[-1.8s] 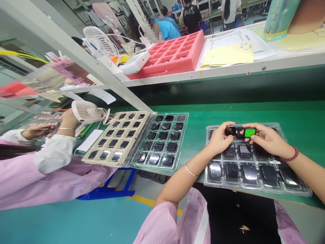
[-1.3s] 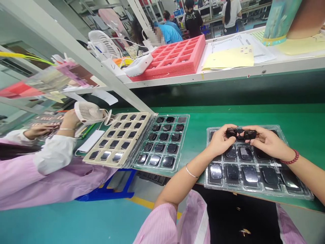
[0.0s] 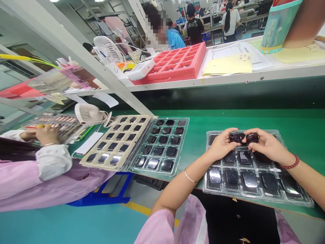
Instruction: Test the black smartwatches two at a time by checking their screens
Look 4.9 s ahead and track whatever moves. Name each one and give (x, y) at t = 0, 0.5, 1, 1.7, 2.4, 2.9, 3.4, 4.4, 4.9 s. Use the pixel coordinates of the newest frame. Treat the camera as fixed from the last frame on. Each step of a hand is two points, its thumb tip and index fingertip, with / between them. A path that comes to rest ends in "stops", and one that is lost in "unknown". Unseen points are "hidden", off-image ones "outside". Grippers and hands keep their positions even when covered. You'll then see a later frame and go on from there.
black smartwatch: (235, 137) (235, 137) (235, 139) (234, 139) (236, 139) (233, 135) (244, 242) (232, 139) (197, 209)
black smartwatch: (252, 138) (252, 139) (252, 140) (252, 139) (253, 141) (253, 139) (255, 138) (256, 143) (269, 142)
left hand: (239, 145)/(239, 131) (237, 144)/(240, 133) (235, 146)/(241, 134) (237, 143)/(240, 136) (235, 143)/(240, 134) (239, 145)/(237, 128) outside (237, 147)/(236, 133) (193, 205)/(216, 143)
right hand: (246, 144)/(244, 135) (246, 145)/(244, 138) (247, 146)/(244, 138) (248, 144)/(243, 138) (248, 146)/(243, 140) (249, 146)/(245, 138) (260, 132)/(248, 130) (255, 145)/(247, 135) unknown

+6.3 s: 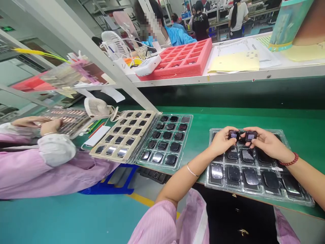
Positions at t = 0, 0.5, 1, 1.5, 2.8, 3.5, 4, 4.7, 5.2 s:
black smartwatch: (234, 135) (240, 134) (240, 134) (239, 135) hidden (184, 119) stops
black smartwatch: (251, 136) (249, 135) (248, 137) (248, 137) hidden hidden (215, 134) stops
black smartwatch: (229, 138) (229, 138) (229, 138) (229, 138) (229, 138) (229, 138) (234, 138) (237, 137) (234, 131)
black smartwatch: (243, 139) (243, 139) (243, 139) (243, 139) (243, 139) (243, 139) (249, 138) (249, 137) (249, 130)
left hand: (236, 141)/(238, 132) (240, 137)/(240, 126) (242, 139)/(241, 130) (242, 140)/(240, 131) (181, 116)/(182, 116) (235, 137)/(230, 132) (238, 139)/(237, 135) (239, 139)/(241, 130) (234, 136)/(239, 125)
right hand: (247, 140)/(243, 131) (249, 138)/(244, 129) (247, 141)/(242, 132) (247, 141)/(241, 132) (246, 137)/(244, 137) (245, 134)/(250, 135) (244, 138)/(251, 137) (250, 140)/(243, 133) (247, 135)/(243, 125)

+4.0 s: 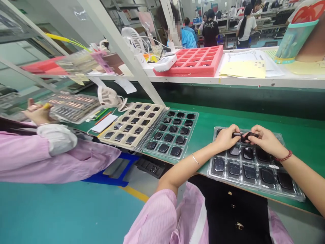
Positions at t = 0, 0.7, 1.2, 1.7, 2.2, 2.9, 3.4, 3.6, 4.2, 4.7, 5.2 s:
left hand: (240, 137)/(239, 133) (241, 136)/(243, 129) (236, 134)/(241, 125) (239, 133)/(242, 126) (241, 132)/(241, 129) (242, 133)/(238, 129) (238, 138)/(242, 128) (240, 136)/(242, 130) (238, 137)/(241, 127) (237, 130)/(241, 130) (238, 135)/(241, 129)
right hand: (246, 136)/(252, 136) (251, 137)/(245, 132) (249, 133)/(246, 125) (249, 134)/(246, 129) (247, 134)/(244, 131) stops

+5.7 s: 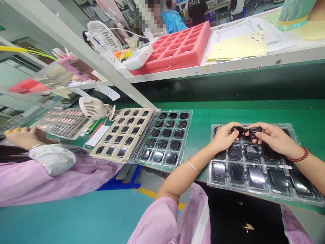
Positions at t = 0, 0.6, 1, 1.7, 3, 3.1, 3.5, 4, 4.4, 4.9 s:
black smartwatch: (237, 131) (234, 129) (233, 127) (233, 127) (233, 126) (233, 126) (234, 127) (234, 128) stops
black smartwatch: (255, 133) (251, 129) (251, 129) (250, 129) (250, 129) (250, 129) (251, 129) (251, 131) (250, 130) (252, 133)
left hand: (238, 132)/(243, 127) (235, 130)/(239, 125) (237, 131)/(238, 124) (235, 134)/(238, 122) (236, 133)/(238, 123) (237, 131)/(239, 123) (237, 134)/(239, 123) (237, 133)/(240, 123) (238, 133)/(239, 121) (241, 128)/(240, 127)

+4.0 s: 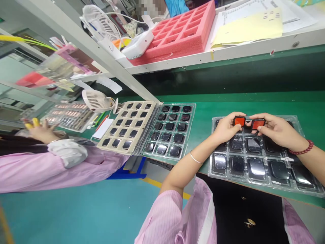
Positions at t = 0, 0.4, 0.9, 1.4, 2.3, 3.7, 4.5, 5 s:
left hand: (243, 127)/(245, 116) (243, 127)/(245, 114) (247, 121)/(246, 120) (242, 122)/(246, 112) (245, 125)/(246, 117) (239, 128)/(244, 114) (240, 128)/(245, 115) (243, 128)/(243, 110)
right hand: (254, 128)/(248, 119) (254, 129)/(248, 120) (256, 123)/(249, 123) (253, 128)/(251, 124) (253, 130)/(250, 125) (254, 131)/(250, 122) (254, 129)/(247, 119) (254, 131)/(250, 112)

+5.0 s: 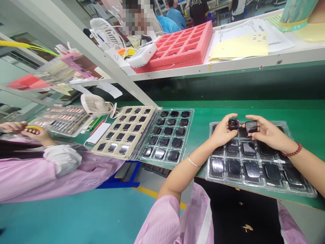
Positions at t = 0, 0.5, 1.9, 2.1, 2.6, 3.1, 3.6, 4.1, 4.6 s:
black smartwatch: (234, 124) (230, 118) (238, 128) (238, 128) (237, 128) (238, 127) (237, 127) (282, 225) (239, 125)
black smartwatch: (251, 126) (262, 118) (254, 128) (253, 128) (253, 129) (254, 128) (254, 129) (255, 125) outside
left hand: (239, 133)/(238, 116) (225, 112)/(240, 123) (240, 131)/(244, 123) (239, 134)/(244, 124) (241, 132)/(243, 125) (238, 132)/(244, 122) (239, 135)/(241, 118) (282, 238)/(321, 221) (243, 139)/(243, 119)
right hand: (248, 135)/(245, 118) (267, 111)/(252, 123) (248, 134)/(246, 128) (248, 136)/(245, 127) (247, 134)/(245, 128) (247, 135)/(247, 129) (249, 136)/(246, 127) (260, 120)/(249, 118) unknown

